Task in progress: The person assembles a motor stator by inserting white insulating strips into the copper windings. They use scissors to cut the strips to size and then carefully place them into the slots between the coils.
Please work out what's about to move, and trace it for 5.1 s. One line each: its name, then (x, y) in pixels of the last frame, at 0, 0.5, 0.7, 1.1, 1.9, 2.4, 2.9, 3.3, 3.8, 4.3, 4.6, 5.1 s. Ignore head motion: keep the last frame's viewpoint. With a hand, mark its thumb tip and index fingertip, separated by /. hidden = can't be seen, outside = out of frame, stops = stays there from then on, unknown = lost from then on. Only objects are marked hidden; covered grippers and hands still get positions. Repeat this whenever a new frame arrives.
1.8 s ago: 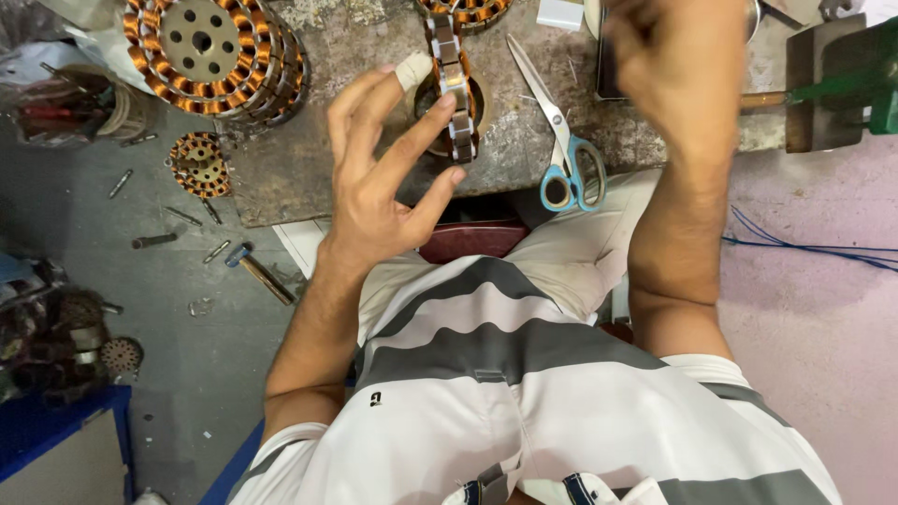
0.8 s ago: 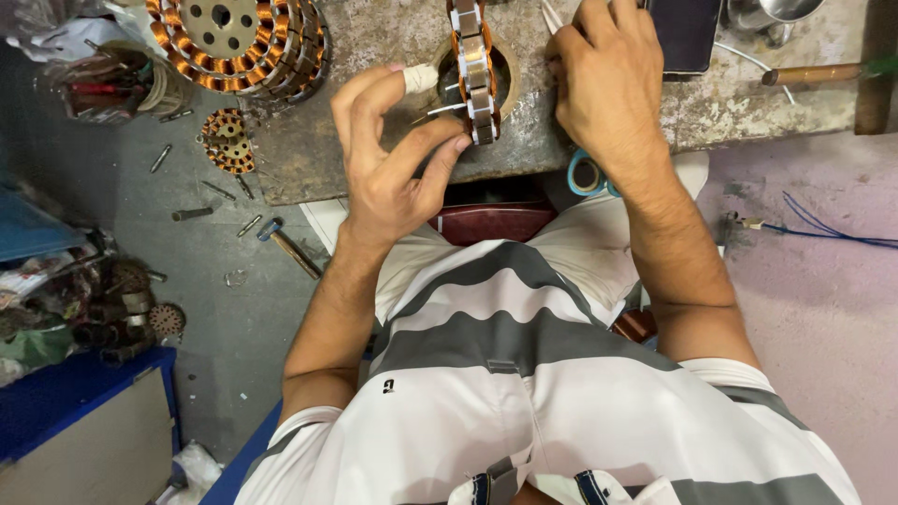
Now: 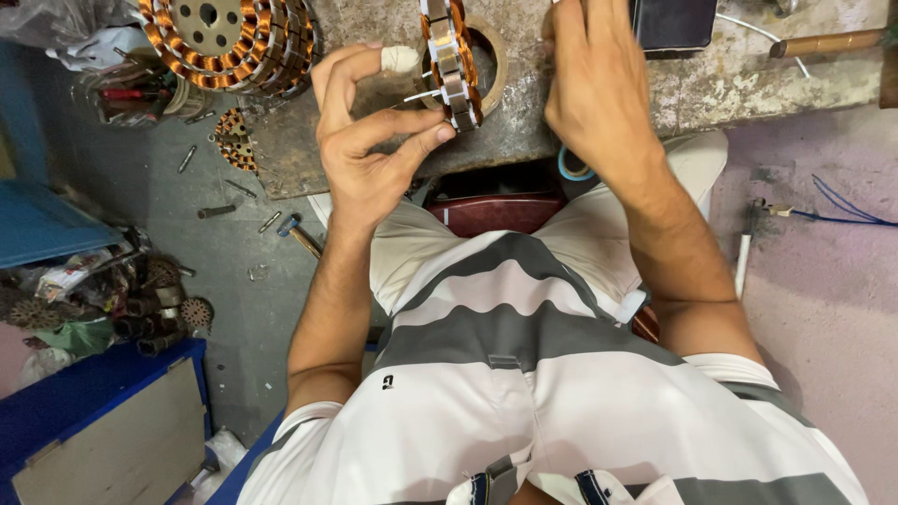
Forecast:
copper-wound motor stator: (452, 59) (453, 54) (452, 52) (448, 54) (457, 78) (458, 76) (452, 77) (455, 82) (455, 84) (452, 83) (454, 85) (460, 86)
short white insulating strip: hidden hidden hidden hidden hidden hidden hidden hidden (505, 101) (491, 103) (476, 105) (452, 113)
left hand: (455, 140)/(437, 112) (471, 125)/(420, 27) (476, 125)/(430, 5) (471, 138)/(422, 6) (414, 119)/(433, 41) (476, 146)/(432, 42) (473, 145)/(424, 44) (471, 143)/(428, 46) (471, 144)/(425, 44) (470, 148)/(422, 48) stops
right hand: (570, 58)/(562, 38) (463, 138)/(478, 59) (456, 132)/(476, 61) (447, 115)/(474, 75) (481, 108)/(489, 99) (510, 100)/(510, 105) (523, 86)/(523, 89) (667, 48)/(678, 36) (510, 100)/(544, 82) (493, 105)/(523, 90) (481, 109)/(498, 93) (483, 111)/(492, 96)

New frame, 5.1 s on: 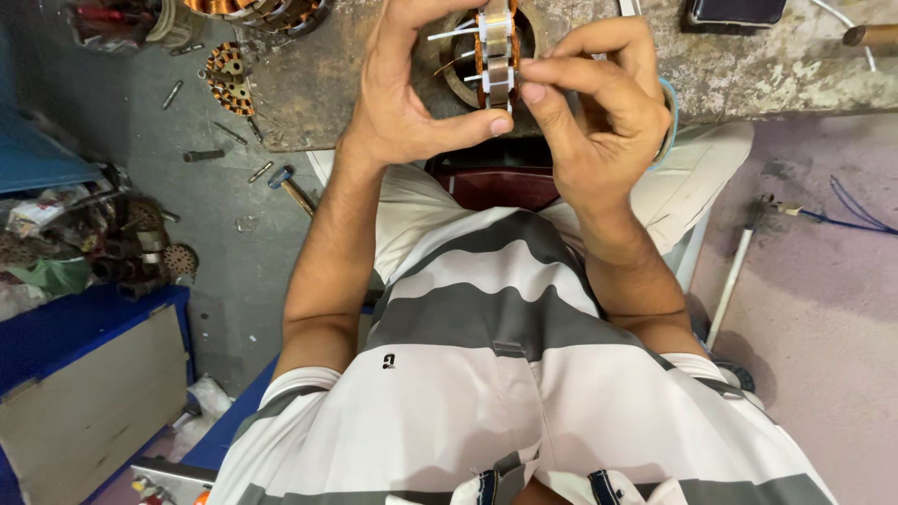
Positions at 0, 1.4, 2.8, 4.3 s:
left hand: (504, 115)/outside (512, 59)/(494, 42) (460, 66)/(486, 41) (485, 89)/(459, 58)
right hand: (524, 77)/(537, 60) (570, 60)/(586, 53) (559, 62)/(576, 70) (537, 63)/(554, 49)

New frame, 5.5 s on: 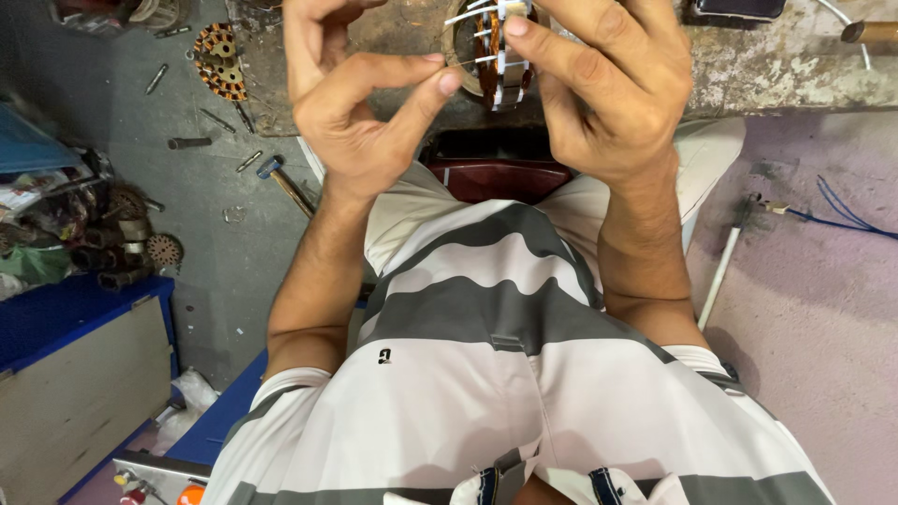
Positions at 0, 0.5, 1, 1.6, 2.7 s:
left hand: (460, 82)/(433, 65) (455, 119)/(448, 106) (459, 64)/(458, 51) (464, 69)/(436, 77) (458, 73)/(460, 42)
right hand: (557, 41)/(517, 23) (561, 56)/(514, 29) (575, 46)/(522, 25) (549, 52)/(523, 30) (545, 54)/(525, 33)

